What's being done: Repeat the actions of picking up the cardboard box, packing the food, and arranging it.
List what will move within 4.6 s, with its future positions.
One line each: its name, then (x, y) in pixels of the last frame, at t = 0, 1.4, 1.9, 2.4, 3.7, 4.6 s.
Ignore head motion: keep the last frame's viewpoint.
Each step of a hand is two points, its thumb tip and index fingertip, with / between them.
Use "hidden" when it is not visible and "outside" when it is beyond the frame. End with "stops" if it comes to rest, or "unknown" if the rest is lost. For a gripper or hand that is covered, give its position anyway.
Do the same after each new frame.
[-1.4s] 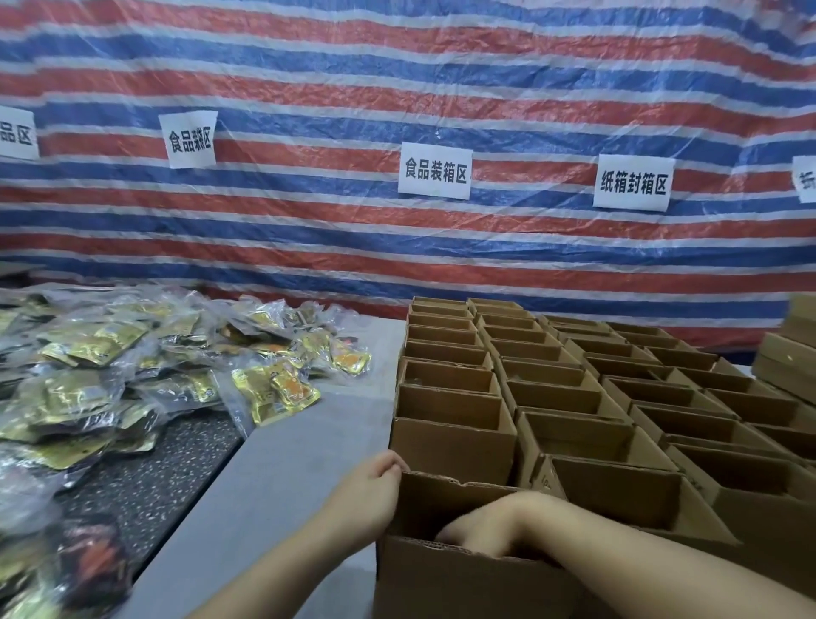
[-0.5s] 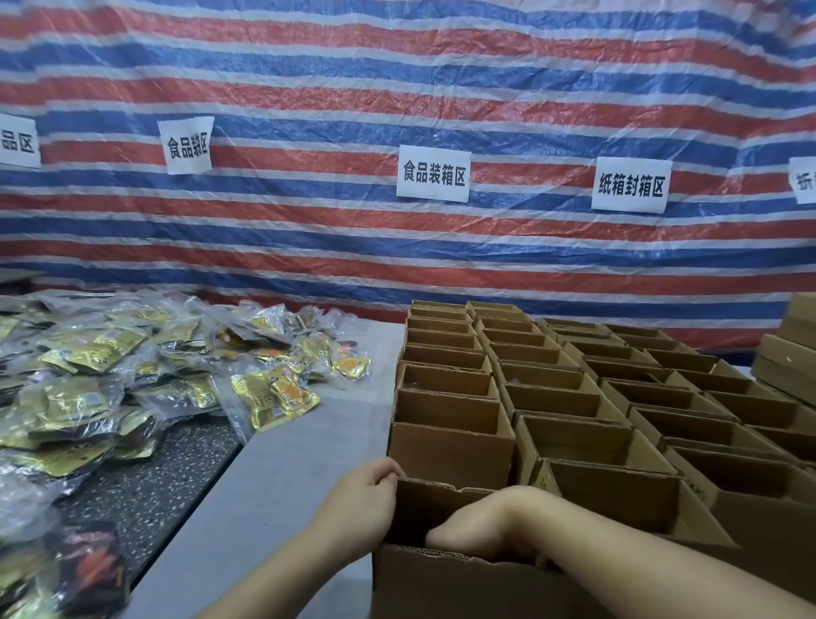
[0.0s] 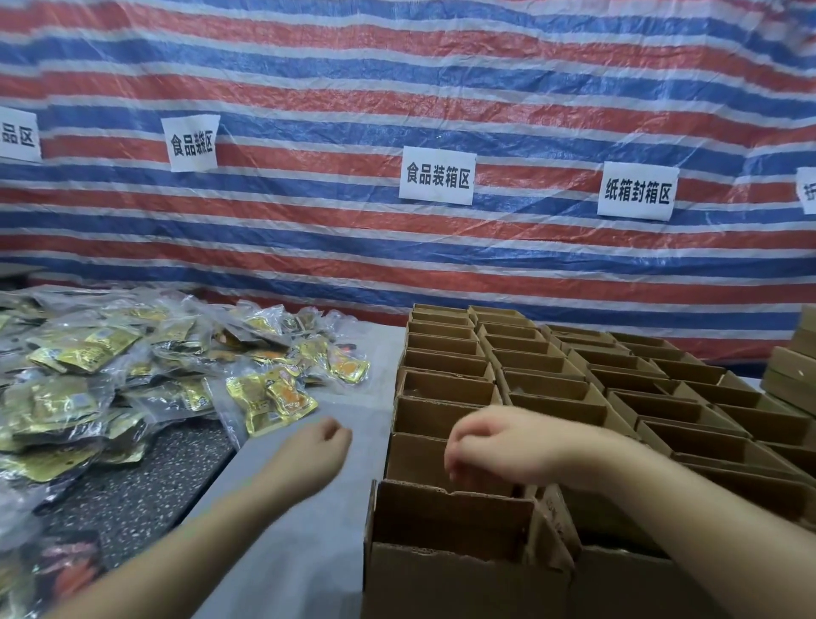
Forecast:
clear bag of gold and orange snack packets: (267, 398) (294, 341) (445, 336) (481, 369) (495, 399) (480, 410)
left hand: (345, 424)/(344, 444) (320, 350)/(297, 361) (472, 312)/(412, 293) (488, 344)/(435, 306) (491, 348)/(454, 336) (469, 347)/(486, 358)
right hand: (444, 448)/(440, 472) (427, 359)/(416, 339) (462, 283)/(469, 300) (535, 326)/(510, 345) (504, 342)/(471, 351) (481, 342)/(486, 368)

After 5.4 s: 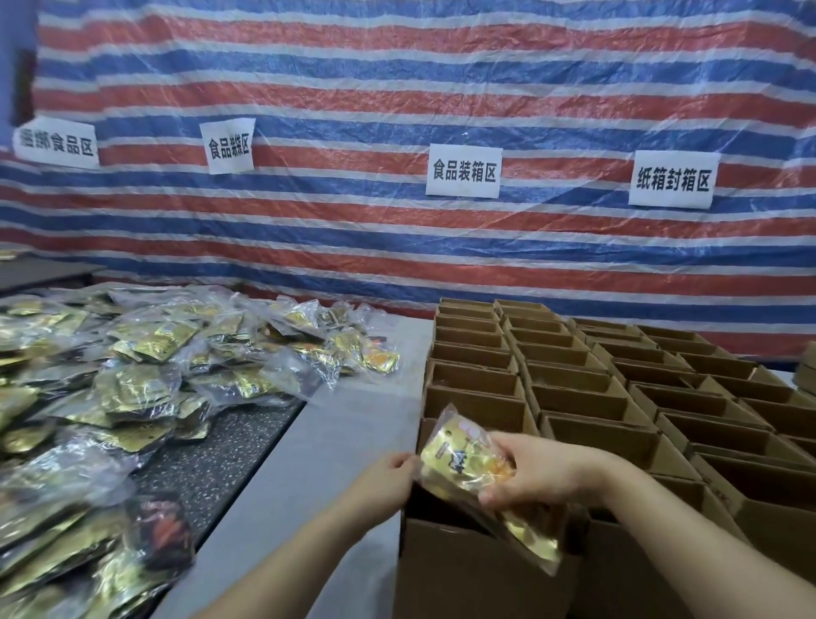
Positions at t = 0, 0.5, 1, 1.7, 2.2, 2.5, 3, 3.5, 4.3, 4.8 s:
open brown cardboard box: (478, 562) (486, 576) (486, 587) (485, 576) (482, 559) (479, 518) (474, 490) (473, 470) (486, 461) (486, 461)
clear bag of gold and orange snack packets: (487, 485) (494, 544) (444, 544) hidden hidden hidden hidden hidden hidden hidden
left hand: (422, 459)/(433, 473) (420, 461)/(425, 492) (417, 464)/(420, 498) (418, 459)/(423, 493) (415, 481)/(430, 486) (415, 450)/(420, 457) (416, 434)/(431, 437) (420, 420)/(437, 421) (541, 374)/(542, 361) (798, 520)/(770, 489)
right hand: (469, 504)/(456, 455) (462, 544)/(481, 546) (476, 549)/(469, 543) (448, 555)/(449, 556) (509, 603)/(476, 482) (503, 525)/(477, 454) (491, 502)/(476, 438) (492, 482)/(479, 426) (625, 416)/(615, 420) outside

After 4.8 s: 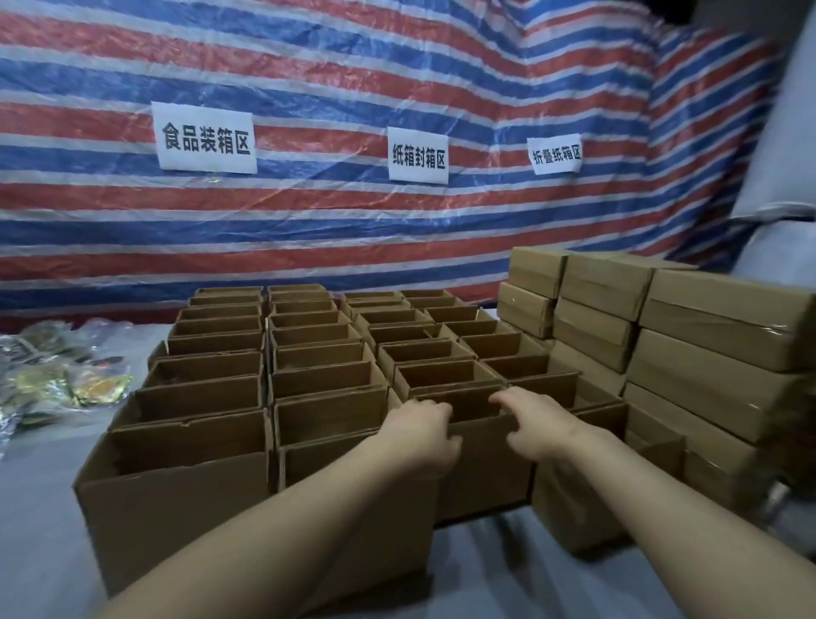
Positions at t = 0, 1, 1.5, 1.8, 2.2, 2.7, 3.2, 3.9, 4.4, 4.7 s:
open brown cardboard box: (609, 475) (534, 603) outside outside outside (201, 595) stops
clear bag of gold snack packets: (45, 380) (45, 380) (45, 380) (45, 380) (45, 380) (45, 380) (49, 383) (54, 543) (46, 594) (46, 593)
left hand: (464, 431)/(453, 411) outside/(497, 462) outside/(146, 561) outside/(67, 549) (69, 563)/(84, 522) (5, 424)/(9, 416) (71, 415)/(92, 391) (43, 530)/outside (24, 611)/(2, 580) outside/(44, 525)
right hand: (510, 436)/(488, 391) (472, 554)/(462, 538) (133, 606)/(150, 553) (78, 578)/(124, 560) (103, 551)/(145, 522) (99, 394)/(123, 365) (115, 362)/(127, 346) (25, 421)/(48, 399) (16, 481)/(45, 447) (17, 493)/(48, 459)

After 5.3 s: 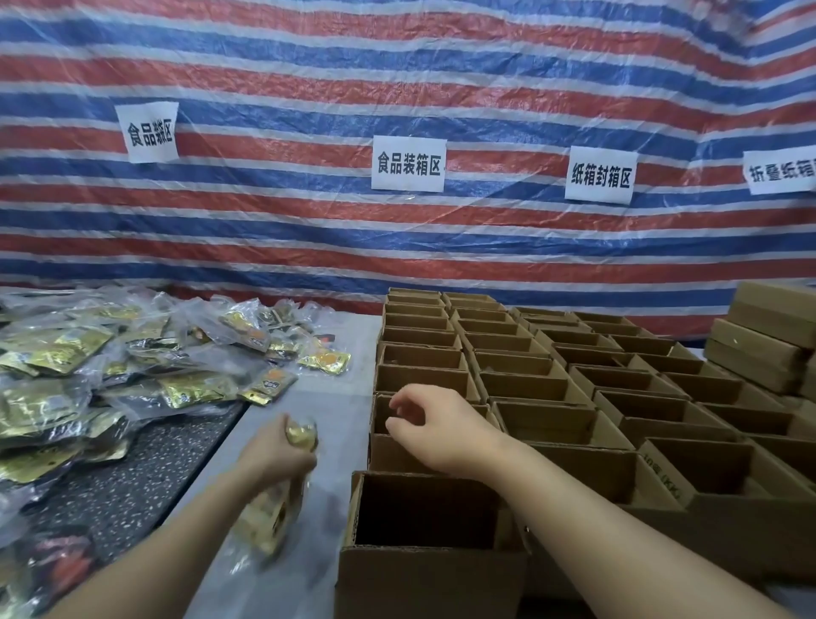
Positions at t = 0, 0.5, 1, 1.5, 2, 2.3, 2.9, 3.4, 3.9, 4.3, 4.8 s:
open brown cardboard box: (433, 549) (433, 549) (433, 549) (430, 591) (436, 600) (443, 596) (443, 596) (445, 605) stops
clear bag of gold snack packets: (278, 491) (436, 399) (485, 436) (420, 516) hidden hidden hidden hidden hidden hidden hidden
clear bag of black-red and gold snack packets: (57, 568) (57, 568) (57, 568) (57, 568) (57, 568) (57, 568) (57, 568) (57, 568) (26, 585) outside (297, 427)
left hand: (311, 462)/(298, 437) (472, 337)/(450, 311) (404, 415)/(397, 398) (373, 485)/(382, 505) (376, 487)/(387, 509) (377, 487)/(388, 509) (377, 486)/(386, 508) (378, 482)/(388, 506) (175, 476)/(126, 468) (88, 581)/(56, 539) (287, 397)/(263, 375)
right hand: (379, 417)/(382, 398) (409, 383)/(410, 316) (451, 435)/(462, 372) (424, 563)/(411, 519) (402, 583)/(395, 576) (428, 578)/(416, 551) (402, 584)/(395, 566) (405, 468)/(408, 455) (404, 473)/(419, 484) (396, 457)/(409, 471) (398, 404)/(396, 409)

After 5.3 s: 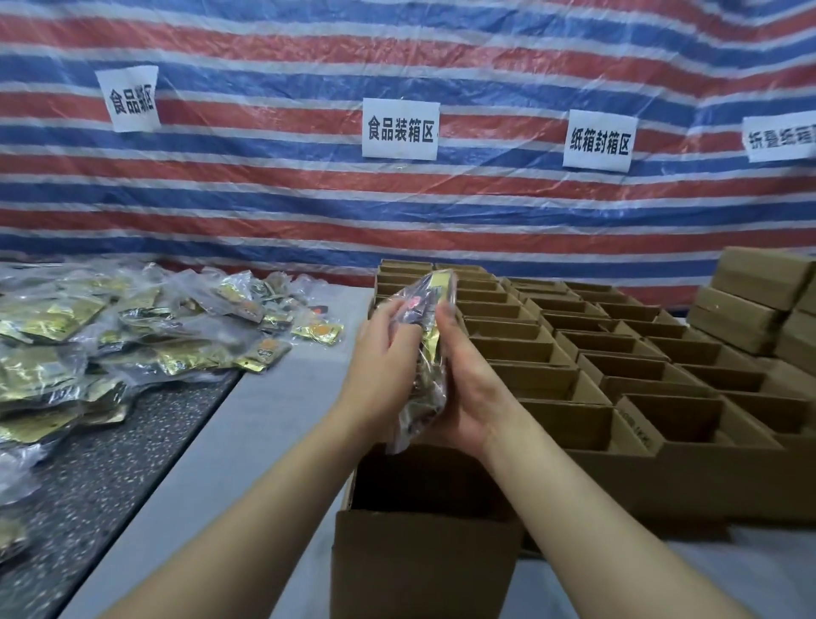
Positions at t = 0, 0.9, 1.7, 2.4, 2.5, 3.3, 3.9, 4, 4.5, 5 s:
open brown cardboard box: (427, 536) (429, 534) (430, 534) (418, 529) (398, 528) (297, 392) (323, 346) stops
clear bag of black-red and gold snack packets: (421, 355) (461, 443) (421, 507) (394, 505) (394, 505) hidden hidden hidden hidden hidden
left hand: (416, 322)/(425, 301) (370, 434)/(380, 463) (367, 430)/(376, 464) (354, 461)/(374, 464) (328, 463)/(351, 470) (256, 346)/(256, 362) (292, 308)/(288, 323) (291, 286)/(284, 313) (261, 307)/(261, 326) (550, 399)/(549, 399)
right hand: (430, 300)/(378, 330) (448, 452)/(421, 416) (396, 496)/(394, 500) (453, 562)/(429, 478) (431, 559)/(409, 485) (312, 395)/(328, 360) (339, 345)/(343, 320) (336, 344)/(341, 317) (369, 300)/(374, 302) (560, 366)/(555, 361)

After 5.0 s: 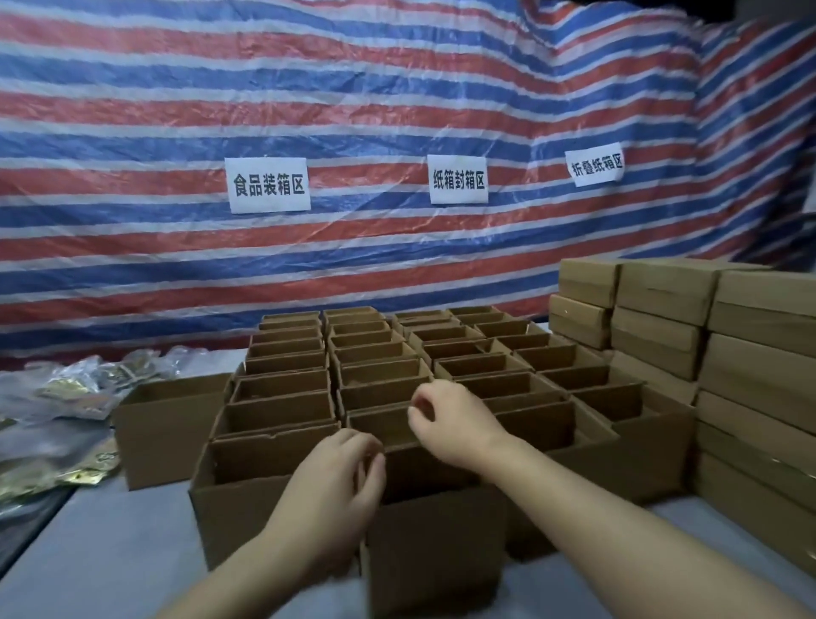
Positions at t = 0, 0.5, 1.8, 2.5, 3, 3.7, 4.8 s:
open brown cardboard box: (561, 453) (554, 465) outside outside hidden hidden outside
clear bag of flat gold snack packets: (92, 462) (92, 462) (92, 462) (92, 462) (96, 447) (74, 485) (225, 430)
left hand: (384, 450)/(388, 448) (538, 474)/(525, 435) outside/(229, 610) (109, 532)/(129, 492) (106, 471)/(103, 464) (71, 503)/(63, 503) (163, 382)/(174, 354)
right hand: (405, 406)/(403, 402) (579, 464)/(551, 450) (269, 587)/(270, 591) (175, 545)/(199, 529) (148, 406)/(165, 402) (158, 414)/(162, 412) (175, 441)/(171, 413)

